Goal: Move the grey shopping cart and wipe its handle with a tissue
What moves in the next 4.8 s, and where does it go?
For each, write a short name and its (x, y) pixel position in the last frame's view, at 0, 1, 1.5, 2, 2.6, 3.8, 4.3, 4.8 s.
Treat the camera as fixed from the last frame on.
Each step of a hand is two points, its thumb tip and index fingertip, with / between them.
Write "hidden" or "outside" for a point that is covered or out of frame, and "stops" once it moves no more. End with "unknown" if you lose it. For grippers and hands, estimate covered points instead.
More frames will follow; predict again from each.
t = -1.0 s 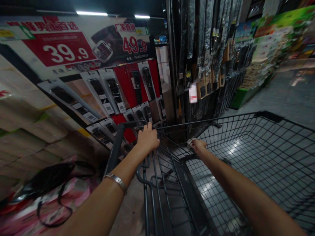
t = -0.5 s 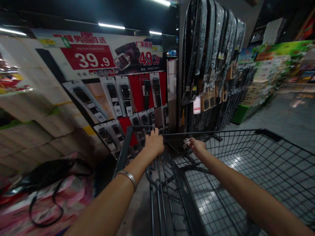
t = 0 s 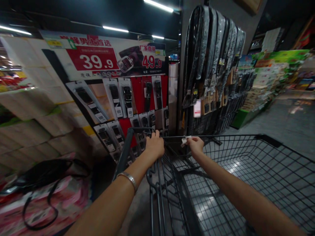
grey wire shopping cart: (212, 193) (207, 187) (206, 187) (211, 192) (209, 193) (204, 193) (205, 194) (207, 195)
crumpled white tissue: (185, 140) (188, 155) (198, 162) (196, 153) (191, 147) hidden (188, 157) (184, 148)
right hand: (187, 139)/(189, 138) (190, 158)/(189, 158) (197, 159)/(202, 159) (197, 151)/(202, 151) (191, 147)/(195, 147) unknown

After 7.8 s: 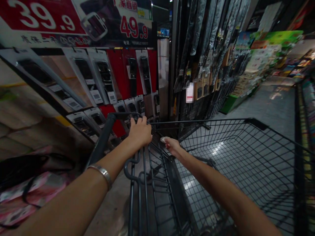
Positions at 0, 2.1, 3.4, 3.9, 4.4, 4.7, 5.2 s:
grey wire shopping cart: (194, 178) (191, 172) (199, 191) (197, 191) (193, 193) (187, 186) (186, 180)
crumpled white tissue: hidden (171, 157) (165, 178) (162, 183) (160, 188) (159, 191) (187, 128)
left hand: (152, 134)/(149, 128) (150, 134)/(148, 127) (161, 143)/(157, 137) (172, 183)/(175, 171) (162, 186)/(164, 177) (155, 187)/(155, 177) (176, 139)/(180, 128)

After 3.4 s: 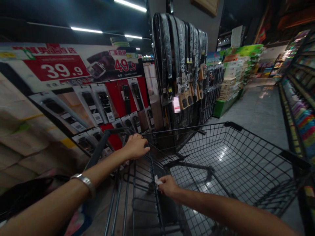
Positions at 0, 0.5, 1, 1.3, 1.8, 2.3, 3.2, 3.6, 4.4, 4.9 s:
grey wire shopping cart: (182, 184) (185, 188) (184, 191) (179, 187) (174, 178) (173, 178) (166, 179) (166, 178) (170, 181) (170, 179)
crumpled white tissue: (157, 181) (156, 186) (155, 191) (154, 194) (171, 134) (165, 136) (168, 150) (179, 154) (182, 142) (191, 153)
left hand: (149, 148)/(147, 145) (163, 183)/(166, 173) (156, 188)/(157, 181) (151, 191)/(151, 183) (163, 145)/(167, 135) (160, 139)/(159, 137) (154, 146)/(152, 136) (152, 145)/(152, 136) stops

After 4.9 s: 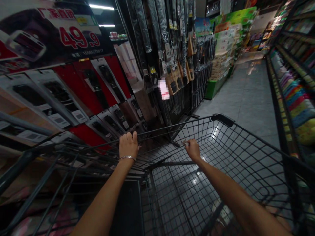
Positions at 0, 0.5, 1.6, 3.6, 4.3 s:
grey wire shopping cart: (165, 180) (165, 180) (166, 183) (161, 183) (162, 187)
crumpled white tissue: (186, 144) (185, 146) (166, 136) (172, 155) (165, 150)
right hand: (186, 143)/(185, 143) (183, 144)/(187, 143) (163, 135)/(166, 132) (168, 152)/(173, 150) (164, 149)/(167, 149)

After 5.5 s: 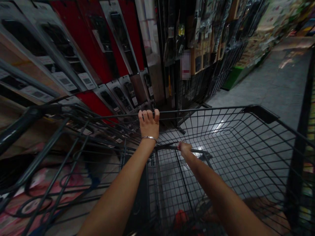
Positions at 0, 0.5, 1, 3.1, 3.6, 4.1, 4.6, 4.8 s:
grey wire shopping cart: (170, 169) (170, 169) (172, 172) (173, 170) (172, 172) (170, 173) (161, 170) (155, 170)
crumpled white tissue: (179, 146) (175, 143) (171, 134) (192, 137) (188, 132) (187, 122) (205, 102) (196, 103)
left hand: (154, 119)/(156, 110) (154, 121)/(156, 110) (155, 123)/(156, 109) (155, 124)/(157, 109) (153, 125)/(154, 110) (150, 126)/(151, 111) (139, 127)/(137, 113) (134, 128)/(129, 114)
right hand: (179, 137)/(179, 138) (176, 140)/(178, 139) (171, 132)/(172, 130) (190, 135)/(194, 133) (191, 130)/(193, 127) (191, 122)/(194, 119) (208, 105)/(206, 103) (202, 108)/(195, 102)

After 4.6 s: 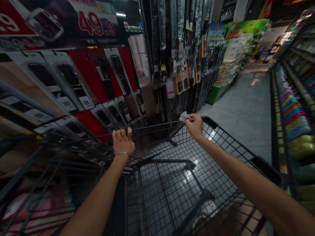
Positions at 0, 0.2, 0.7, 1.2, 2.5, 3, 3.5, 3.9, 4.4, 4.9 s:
grey wire shopping cart: (150, 180) (145, 180) (139, 177) (139, 173) (140, 174) (141, 177) stops
crumpled white tissue: (184, 117) (178, 119) (152, 121) (168, 116) (160, 119) (176, 127) (182, 122) (187, 118) (182, 121) (184, 132)
left hand: (131, 141)/(129, 128) (127, 142)/(122, 130) (139, 139)/(138, 124) (139, 138)/(137, 124) (141, 138)/(137, 123) (143, 139)/(140, 123) (144, 139)/(141, 123) stops
right hand: (186, 120)/(184, 118) (182, 122)/(177, 118) (157, 124)/(151, 123) (174, 119)/(168, 117) (165, 122)/(158, 118) (180, 129)/(177, 130) unknown

